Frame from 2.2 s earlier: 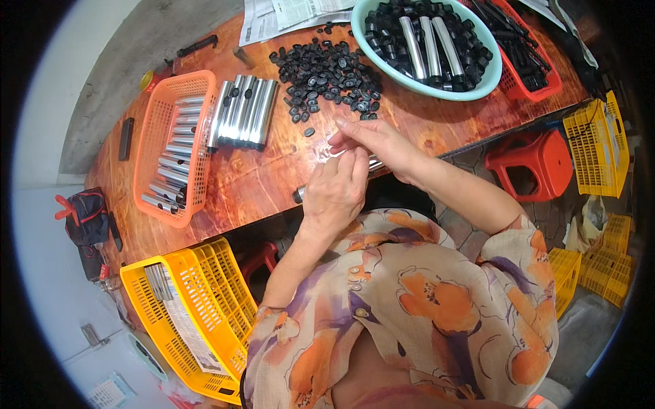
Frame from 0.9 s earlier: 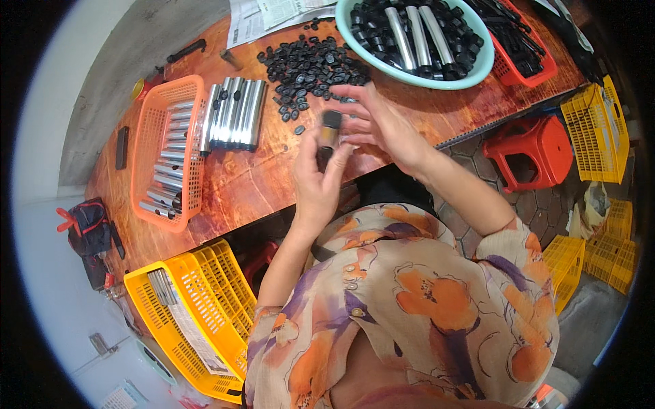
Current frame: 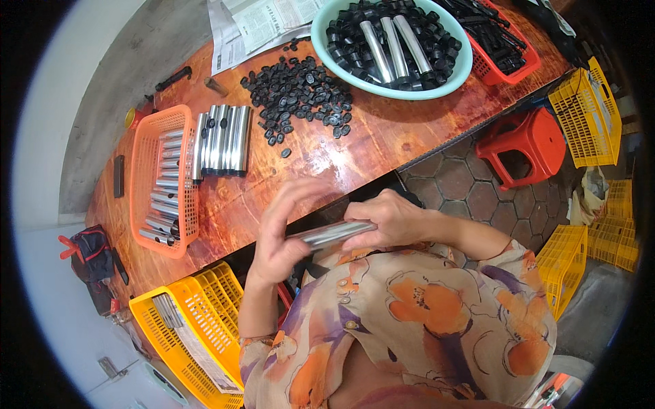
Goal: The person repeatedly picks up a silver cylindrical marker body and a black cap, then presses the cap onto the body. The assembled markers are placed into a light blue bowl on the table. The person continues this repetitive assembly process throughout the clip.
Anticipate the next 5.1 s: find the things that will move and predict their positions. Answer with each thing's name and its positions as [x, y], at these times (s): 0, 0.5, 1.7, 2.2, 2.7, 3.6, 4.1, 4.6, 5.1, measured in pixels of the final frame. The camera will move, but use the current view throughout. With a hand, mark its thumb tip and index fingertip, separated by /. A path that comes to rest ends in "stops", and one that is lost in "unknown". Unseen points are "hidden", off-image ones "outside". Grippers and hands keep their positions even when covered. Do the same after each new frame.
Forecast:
silver marker body with black end: [330, 235] [309, 162] [360, 50] stops
left hand: [308, 249]/[322, 186] [243, 176]/[252, 159] [276, 170]/[278, 165] [278, 168]/[281, 165] [282, 169]/[283, 165] [283, 168]/[284, 164] [281, 168]/[282, 163] [281, 169]/[283, 164] [259, 141]/[248, 134]
right hand: [352, 250]/[356, 227] [340, 177]/[333, 187] [455, 271]/[455, 275] [434, 204]/[435, 202] [325, 92]/[330, 82] [318, 94]/[321, 86] [323, 104]/[324, 96] [323, 111]/[322, 102] [324, 115]/[322, 107]

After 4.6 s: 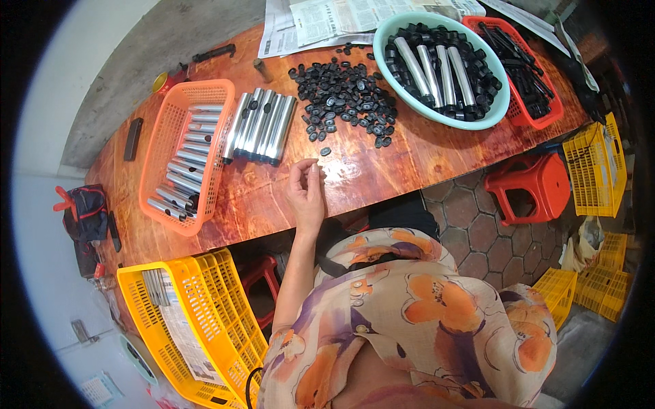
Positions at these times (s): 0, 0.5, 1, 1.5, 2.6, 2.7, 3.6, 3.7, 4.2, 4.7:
silver marker body with black end: [285, 131] [285, 131] [293, 124] [303, 173] [310, 177] [308, 178] [320, 181] [322, 181] [325, 184] [325, 187]
small black oval cap: [325, 151] [325, 151] [325, 151] [325, 151] [325, 151] [325, 151] [314, 164] [315, 166] [318, 168] [332, 174]
left hand: [316, 166]/[317, 162] [299, 134]/[290, 125] [299, 124]/[292, 114] [290, 156]/[302, 155] [289, 164]/[304, 158] [290, 166]/[302, 160] [297, 168]/[314, 157] [301, 168]/[319, 159] [304, 163]/[321, 150] [307, 166]/[325, 154]
right hand: [369, 119]/[368, 110] [370, 123]/[367, 115] [401, 178]/[397, 166] [464, 228]/[469, 223] [356, 178]/[355, 168] [357, 201]/[357, 183] [325, 172]/[322, 161] [325, 175]/[324, 164] [329, 180]/[331, 174] [338, 161]/[338, 153]

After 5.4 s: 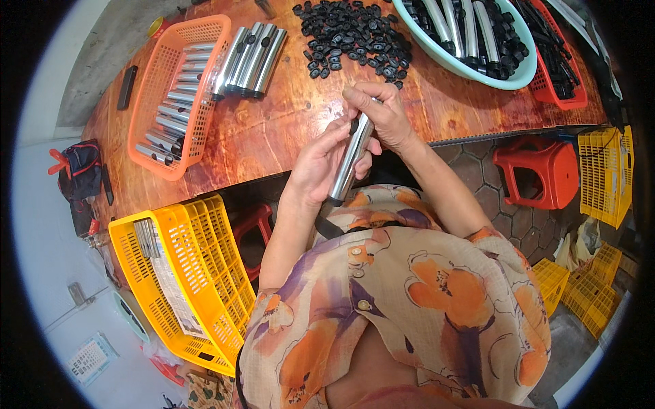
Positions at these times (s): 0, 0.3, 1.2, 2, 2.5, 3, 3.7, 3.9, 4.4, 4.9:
silver marker body with black end: [353, 151] [359, 138] [335, 194] [331, 186] [338, 188] [329, 184] [327, 180] [329, 177] [344, 153] [351, 115]
small black oval cap: [354, 126] [357, 118] hidden hidden hidden hidden hidden hidden hidden [354, 92]
left hand: [343, 121]/[362, 118] [371, 142]/[358, 115] [338, 167]/[348, 182] [356, 184]/[346, 193] [362, 190]/[360, 184] [351, 187]/[352, 188] [346, 176]/[337, 169] [344, 176]/[327, 160] [361, 155]/[348, 142] [330, 91]/[354, 83]
right hand: [348, 89]/[353, 115] [361, 76]/[360, 104] [293, 139]/[303, 128] [291, 163]/[284, 131] [292, 168]/[279, 137] [285, 155]/[276, 121] [298, 151]/[302, 137] [331, 164]/[336, 153] [361, 146]/[359, 132] [356, 104]/[369, 90]

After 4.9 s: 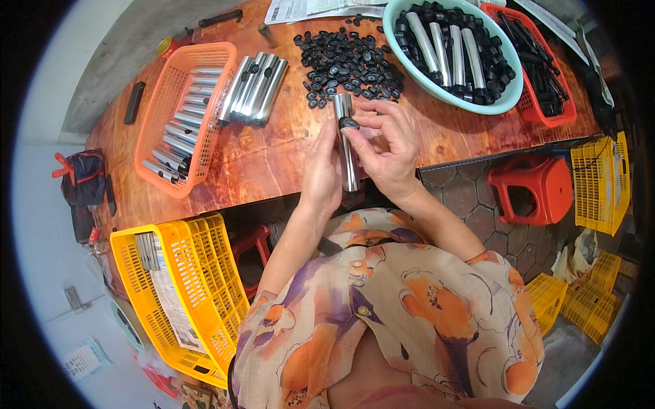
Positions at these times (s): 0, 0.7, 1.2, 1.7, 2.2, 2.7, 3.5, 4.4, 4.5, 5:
silver marker body with black end: [346, 143] [350, 146] [353, 150] [364, 167] [355, 172] [356, 174] [356, 178] [351, 190] [358, 186] [346, 186]
small black oval cap: [348, 124] [348, 129] [351, 131] [358, 142] [351, 142] [358, 149] [361, 150] hidden hidden hidden
left hand: [326, 121]/[349, 113] [337, 125]/[357, 120] [338, 126]/[370, 127] [347, 138]/[378, 144] [340, 143]/[368, 144] [348, 148]/[373, 152] [353, 148]/[375, 150] [344, 151]/[371, 158] [360, 156]/[373, 152] [357, 188]/[349, 176]
right hand: [350, 134]/[362, 121] [351, 148]/[358, 142] [361, 124]/[361, 100] [362, 132]/[345, 115] [363, 142]/[350, 135] [368, 151]/[360, 144] [369, 143]/[358, 138] [351, 146]/[362, 151] [352, 139]/[366, 147] [330, 149]/[346, 162]

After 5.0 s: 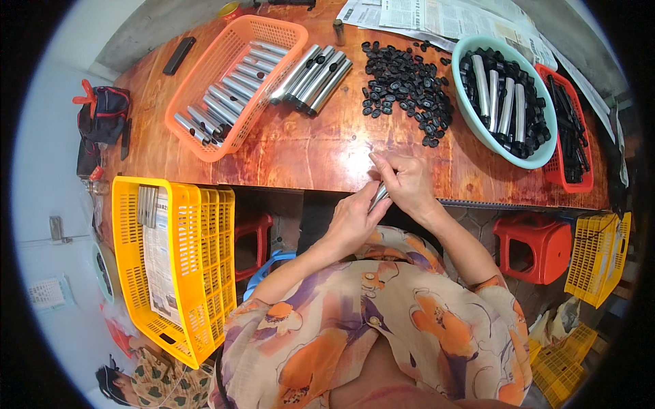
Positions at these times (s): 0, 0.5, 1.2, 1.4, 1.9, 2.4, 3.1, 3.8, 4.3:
silver marker body with black end: [378, 197] [365, 224] [354, 224] [359, 221] [364, 203] [357, 200] [355, 168] [344, 155] [319, 158]
left hand: [388, 202]/[382, 188] [375, 199]/[378, 213] [382, 220]/[376, 225] [381, 220]/[376, 225] [387, 199]/[377, 205] [373, 202]/[355, 189] [364, 152]/[372, 153] [335, 135]/[356, 138] [306, 141]/[324, 142]
right hand: [375, 158]/[384, 175] [333, 164]/[346, 158] [331, 184]/[322, 171] [332, 188]/[321, 172] [328, 173]/[315, 154] [355, 191]/[363, 179] [390, 135]/[391, 131] [399, 151]/[401, 144] [345, 135]/[349, 120]

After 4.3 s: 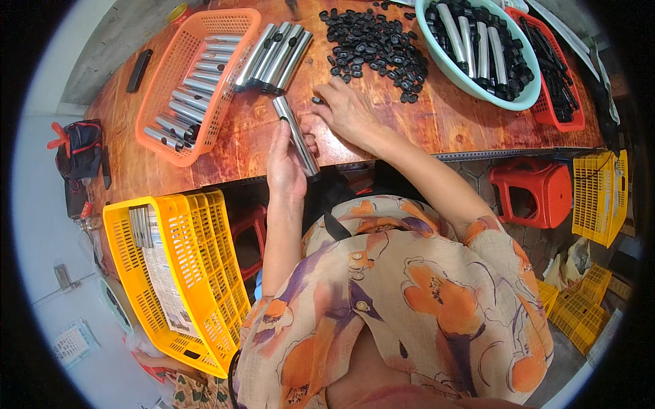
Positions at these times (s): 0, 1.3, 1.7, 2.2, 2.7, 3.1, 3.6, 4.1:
silver marker body with black end: [297, 137] [328, 131] [330, 133] [334, 138] [335, 138] [338, 138] [361, 162] [350, 172]
small black oval cap: [316, 100] [320, 110] [328, 116] [330, 121] [330, 119] [333, 120] [357, 139] hidden
left hand: [280, 123]/[298, 120] [306, 113]/[330, 108] [315, 113]/[334, 109] [315, 116]/[340, 116] [320, 117]/[347, 117] [322, 115]/[348, 112] [349, 133]/[370, 140] [364, 169]/[354, 160]
right hand: [319, 108]/[320, 93] [333, 118]/[331, 107] [338, 127]/[329, 104] [338, 131]/[340, 113] [351, 124]/[353, 118] [358, 118]/[360, 113] [347, 110]/[357, 127] [335, 126]/[351, 141]

